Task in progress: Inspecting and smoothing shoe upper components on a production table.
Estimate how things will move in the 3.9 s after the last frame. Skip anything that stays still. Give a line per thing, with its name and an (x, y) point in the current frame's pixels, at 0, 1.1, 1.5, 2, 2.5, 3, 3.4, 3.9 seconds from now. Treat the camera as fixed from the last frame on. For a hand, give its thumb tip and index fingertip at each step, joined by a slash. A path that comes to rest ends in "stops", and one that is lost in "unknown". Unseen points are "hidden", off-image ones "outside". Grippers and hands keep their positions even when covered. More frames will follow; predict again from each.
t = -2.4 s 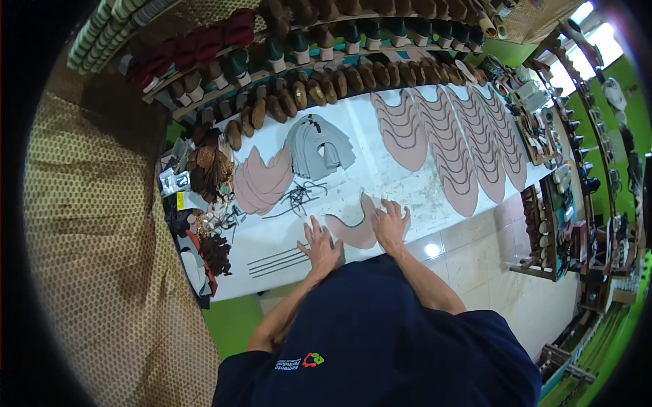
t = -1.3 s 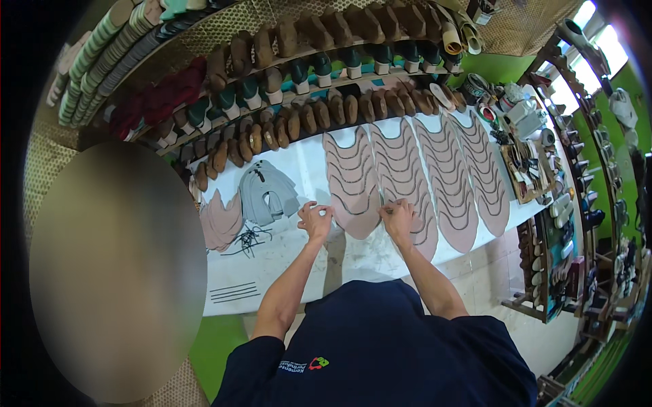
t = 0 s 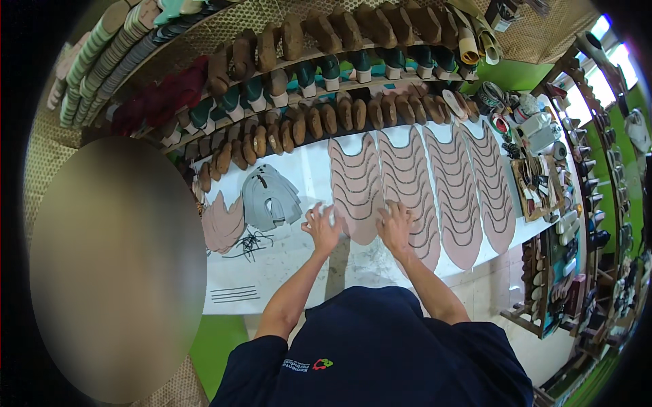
pink U-shaped shoe upper: (227, 223) (227, 223) (227, 223) (227, 224) (225, 212) (212, 171) (195, 160) (248, 242)
left hand: (338, 218)/(331, 209) (291, 259)/(282, 247) (247, 273)/(241, 263) (240, 264)/(236, 254) (243, 242)/(241, 232) (245, 239)/(243, 230) (241, 241)/(233, 225) (244, 254)/(227, 235)
right hand: (377, 221)/(383, 208) (312, 235)/(313, 230) (245, 236)/(245, 234) (236, 230)/(239, 227) (233, 200)/(235, 196) (218, 153)/(219, 147) (204, 157)/(206, 151) (259, 232)/(259, 229)

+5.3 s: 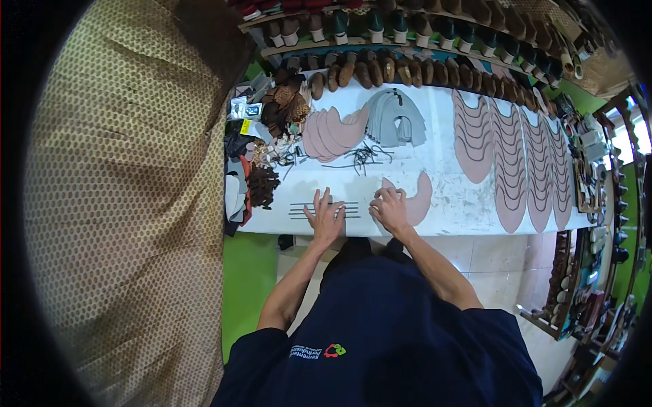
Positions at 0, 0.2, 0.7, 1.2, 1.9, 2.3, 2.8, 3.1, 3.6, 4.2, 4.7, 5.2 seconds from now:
pink U-shaped shoe upper: (415, 211) (405, 198) stops
thin black trim strip: (324, 203) (324, 203) (315, 189) (398, 200) (413, 196) (411, 197) (413, 189) (411, 187) (413, 187) (407, 180) stops
left hand: (343, 211)/(342, 205) (341, 206)/(341, 199) (355, 206)/(354, 202) (374, 206)/(374, 204) (373, 197)/(379, 187) (371, 196)/(380, 185) (371, 196)/(381, 184) (371, 196)/(380, 185) (371, 195)/(381, 184) (376, 197)/(383, 182) stops
right hand: (371, 208)/(373, 206) (358, 203)/(361, 201) (363, 197)/(366, 193) (427, 219)/(431, 217) (434, 217)/(438, 215) (384, 199)/(386, 199) (390, 185)/(391, 184) (388, 183)/(389, 183) (387, 183)/(389, 182) (402, 194)/(404, 191) stops

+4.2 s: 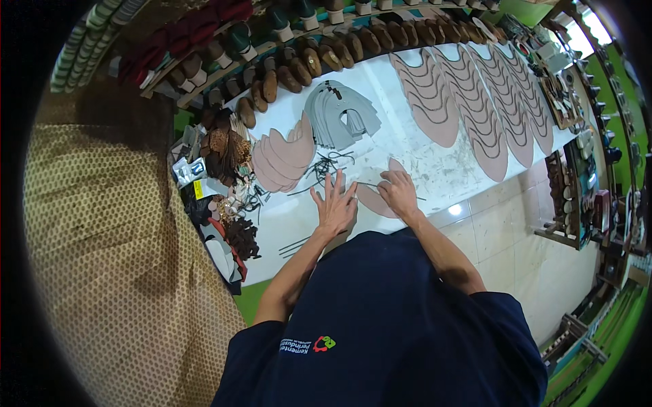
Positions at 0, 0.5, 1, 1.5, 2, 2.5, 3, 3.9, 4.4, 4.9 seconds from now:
left hand: (354, 201)/(355, 184) (355, 199)/(356, 183) (357, 198)/(359, 184) (359, 199)/(360, 182) (361, 200)/(364, 184) (361, 201)/(367, 186) (364, 203)/(369, 188) unknown
right hand: (379, 189)/(380, 185) (379, 190)/(382, 188) (378, 190)/(381, 189) (377, 193)/(380, 193) (376, 193)/(380, 193) (376, 193)/(379, 193) (382, 198)/(385, 192) (385, 206)/(388, 201) stops

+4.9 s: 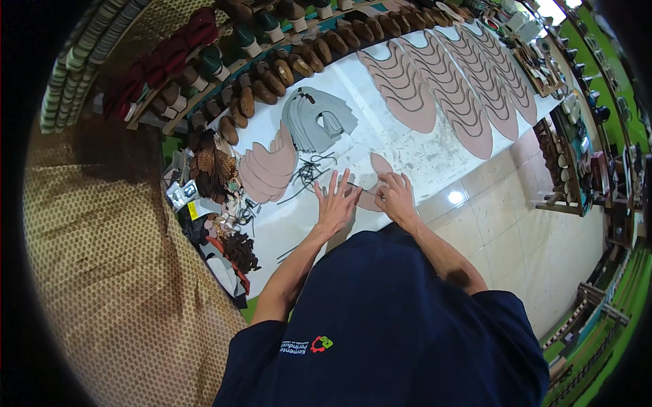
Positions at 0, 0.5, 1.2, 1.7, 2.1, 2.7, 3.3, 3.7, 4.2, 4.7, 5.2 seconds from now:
pink U-shaped shoe upper: (372, 200) (372, 200) (372, 200) (372, 200) (372, 200) (381, 200) (385, 197) stops
left hand: (353, 200)/(361, 187) (357, 202)/(365, 189) (359, 205)/(368, 191) (360, 205)/(368, 189) (362, 205)/(371, 189) (360, 206)/(372, 188) (359, 209)/(363, 191) (366, 207)/(368, 189) stops
right hand: (378, 198)/(381, 197) (379, 193)/(381, 191) (380, 188)/(380, 187) (379, 187)/(379, 185) (379, 185)/(379, 183) (379, 186)/(379, 182) (392, 196)/(390, 187) (395, 181)/(394, 178) (403, 172)/(400, 165) (391, 183)/(388, 177) (385, 177)/(386, 175)

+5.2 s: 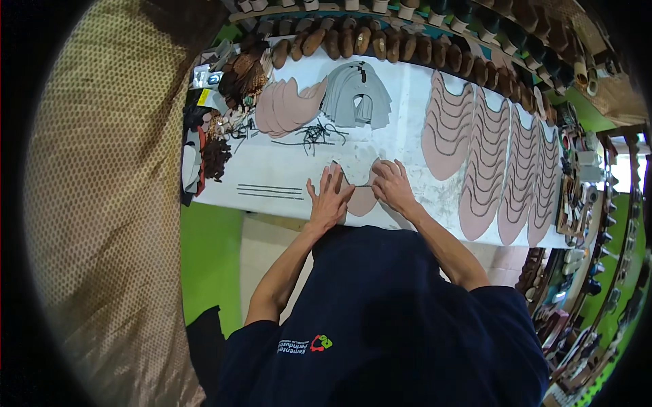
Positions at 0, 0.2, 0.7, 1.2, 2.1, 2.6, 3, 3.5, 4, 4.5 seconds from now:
left hand: (343, 202)/(354, 185) (345, 201)/(357, 185) (346, 203)/(357, 186) (350, 203)/(362, 185) (357, 203)/(363, 185) (357, 202)/(366, 184) (359, 202)/(367, 184) (362, 197)/(369, 183) stops
right hand: (374, 186)/(377, 185) (374, 187)/(377, 186) (375, 184)/(376, 182) (375, 183)/(376, 179) (382, 185)/(383, 182) (382, 177)/(382, 176) (381, 176)/(380, 173) (380, 175)/(379, 172) stops

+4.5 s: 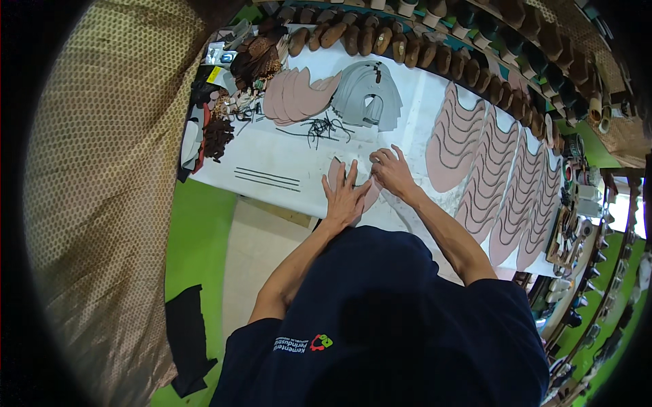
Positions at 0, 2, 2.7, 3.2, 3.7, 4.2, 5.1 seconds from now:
left hand: (363, 197)/(370, 183) (352, 203)/(351, 191) (369, 191)/(373, 177) (371, 189)/(371, 177) (370, 185)/(373, 172) unknown
right hand: (378, 175)/(375, 171) (383, 170)/(384, 167) (380, 166)/(382, 164) (380, 166)/(383, 165) (380, 165)/(383, 164) (382, 166)/(384, 164) (382, 163)/(389, 158)

